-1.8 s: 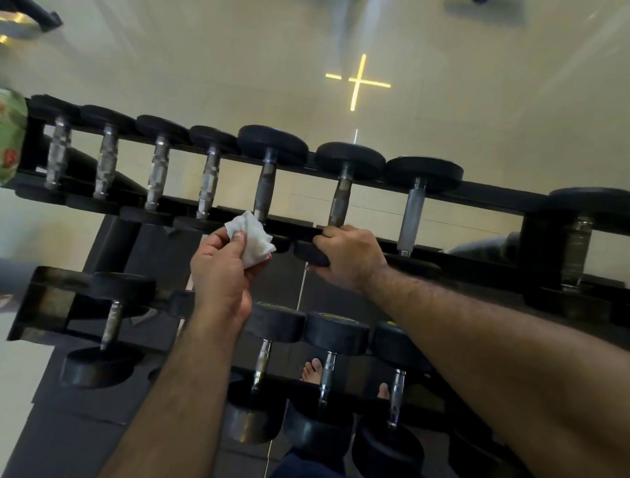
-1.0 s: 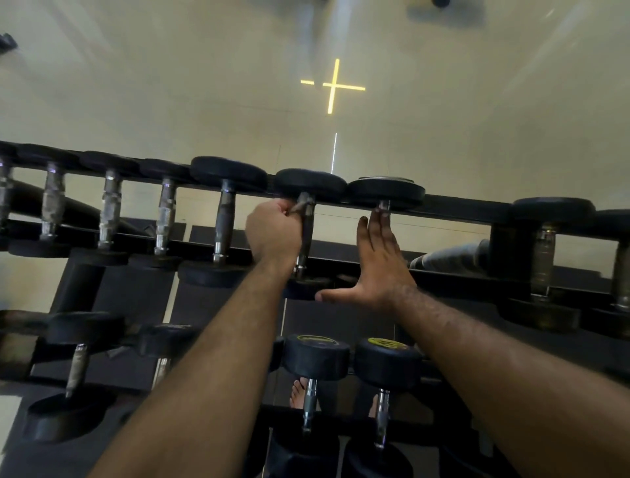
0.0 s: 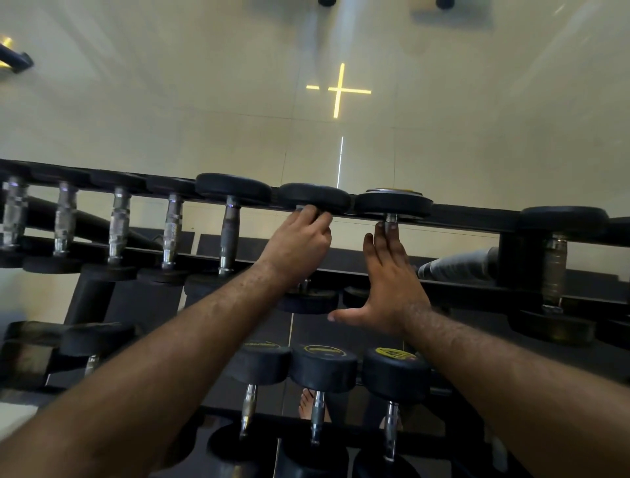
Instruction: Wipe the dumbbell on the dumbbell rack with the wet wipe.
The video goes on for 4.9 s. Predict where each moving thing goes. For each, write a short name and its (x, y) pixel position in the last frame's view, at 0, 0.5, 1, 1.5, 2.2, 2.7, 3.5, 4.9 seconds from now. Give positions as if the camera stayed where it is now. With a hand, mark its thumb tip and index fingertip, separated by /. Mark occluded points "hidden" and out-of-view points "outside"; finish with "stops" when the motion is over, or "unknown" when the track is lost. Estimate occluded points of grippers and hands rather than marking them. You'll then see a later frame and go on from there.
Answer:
white wet wipe: (308, 239) (294, 220) (301, 283) (323, 285) (299, 261) (366, 281) (607, 337) (375, 264)
left hand: (314, 239)/(320, 230) (283, 223)/(294, 216) (280, 285)/(301, 282) (318, 278)/(320, 280) (281, 259)/(295, 250) (354, 271)/(352, 264) (623, 316)/(594, 329) (371, 259)/(356, 238)
right hand: (325, 312)/(372, 229) (326, 313)/(370, 231) (318, 310)/(368, 231) (316, 310)/(368, 231) (315, 311)/(368, 231) (391, 347)/(432, 284) (629, 322)/(604, 297) (417, 284)/(448, 222)

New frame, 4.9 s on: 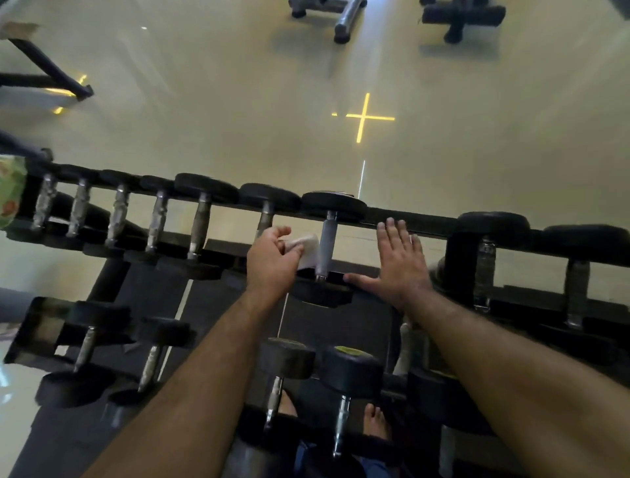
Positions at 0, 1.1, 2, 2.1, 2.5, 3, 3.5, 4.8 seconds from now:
white wet wipe: (304, 250) (338, 253) (344, 255) (345, 275) (310, 261) (312, 253) (313, 244) (321, 267)
left hand: (299, 246)/(290, 228) (337, 253)/(337, 255) (338, 257)/(348, 260) (343, 272)/(351, 274) (302, 249)/(302, 250) (326, 215)/(325, 215) (315, 231)/(313, 235) (315, 259)/(316, 258)
right hand: (346, 273)/(385, 223) (359, 276)/(391, 222) stops

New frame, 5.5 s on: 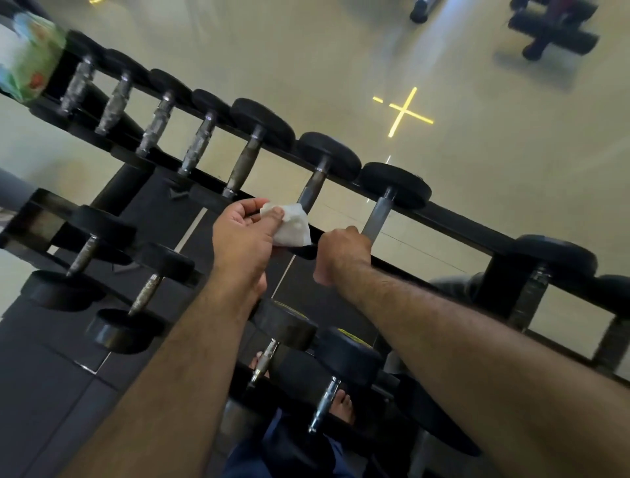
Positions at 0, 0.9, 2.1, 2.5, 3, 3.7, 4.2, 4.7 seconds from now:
white wet wipe: (289, 225) (333, 220) (397, 228) (377, 260) (357, 236) hidden hidden (369, 205)
left hand: (281, 210)/(269, 204) (324, 204)/(318, 199) (394, 215)/(401, 220) (375, 253)/(387, 263) (355, 228)/(363, 230) (409, 231)/(414, 230) (389, 274)/(391, 262) (371, 204)/(370, 204)
right hand: (325, 266)/(331, 253) (346, 279)/(358, 245) (401, 268)/(462, 226) stops

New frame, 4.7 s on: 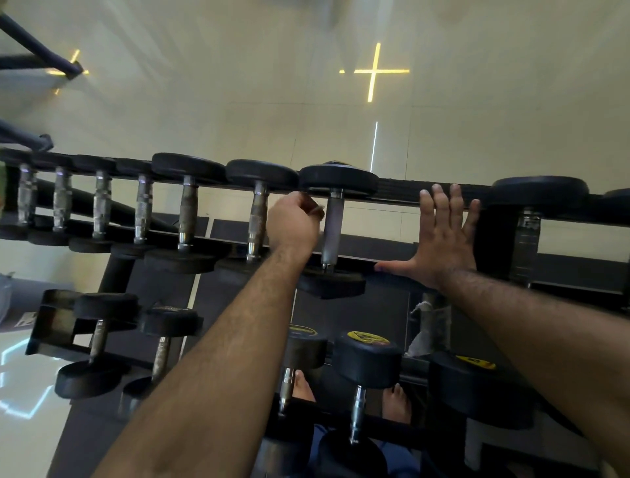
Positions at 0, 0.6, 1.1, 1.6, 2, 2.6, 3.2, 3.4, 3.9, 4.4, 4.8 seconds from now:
white wet wipe: (317, 212) (312, 254) (253, 256) (227, 276) (245, 269) (288, 239) (346, 212) (345, 243) (320, 248) (376, 263) hidden
left hand: (318, 210)/(318, 211) (307, 247)/(315, 248) (244, 252)/(244, 249) (215, 267)/(213, 267) (232, 261)/(231, 259) (274, 228)/(270, 219) (342, 213)/(344, 216) (340, 247)/(343, 245) (312, 246)/(318, 245) (366, 277)/(368, 269) (310, 261)/(327, 261)
right hand: (375, 266)/(426, 197) (375, 263)/(426, 195) (268, 315)/(291, 265) (300, 279)/(305, 273) (302, 288)/(306, 262) (325, 303)/(333, 257) (368, 267)/(420, 193) stops

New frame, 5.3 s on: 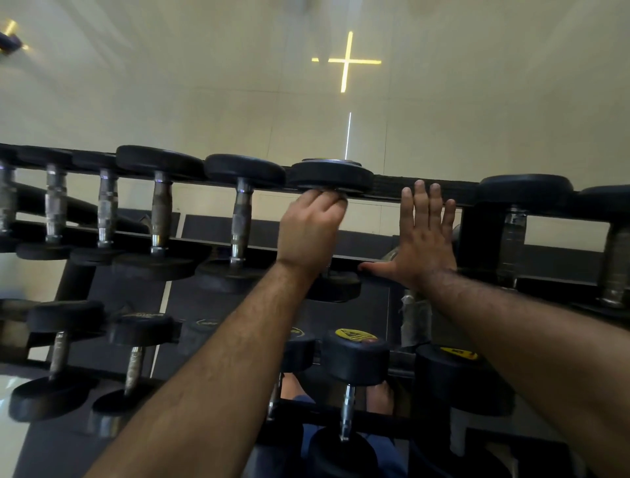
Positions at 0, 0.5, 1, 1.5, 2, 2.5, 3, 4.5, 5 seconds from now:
white wet wipe: hidden hidden (348, 249) (352, 263) (356, 280) (554, 392) outside (518, 311) (543, 224)
left hand: (332, 207)/(341, 204) (314, 209)/(324, 208) (340, 242)/(354, 242) (322, 263)/(342, 258) (354, 263)/(350, 254) (554, 362)/(548, 356) outside (508, 303)/(507, 297) (538, 224)/(536, 221)
right hand: (358, 264)/(409, 192) (358, 267)/(409, 193) (358, 265)/(411, 193) (368, 272)/(417, 194) (386, 257)/(410, 215) (561, 407)/(543, 383) outside (559, 300)/(619, 236) (563, 293)/(611, 235)

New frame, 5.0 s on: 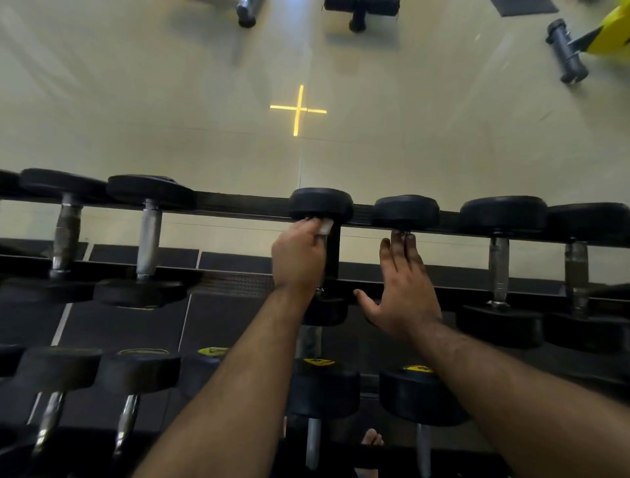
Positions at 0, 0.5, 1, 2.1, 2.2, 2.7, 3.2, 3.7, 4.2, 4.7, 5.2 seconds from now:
white wet wipe: (324, 227) (336, 235) (342, 281) (338, 283) (352, 273) (292, 226) (299, 223) (333, 214) (305, 232) (280, 247) (290, 240)
left hand: (317, 227)/(321, 225) (322, 245)/(325, 235) (339, 278)/(339, 275) (337, 271)/(337, 273) (352, 260)/(351, 263) (291, 226)/(290, 221) (298, 216)/(299, 222) (334, 223)/(335, 215) (342, 252)/(341, 258) (276, 237)/(276, 234) (288, 237)/(291, 235)
right hand: (355, 288)/(389, 237) (353, 289)/(384, 239) (349, 292)/(378, 236) (353, 293)/(376, 236) (353, 292)/(380, 238) (346, 299)/(382, 239) (349, 299)/(379, 237) stops

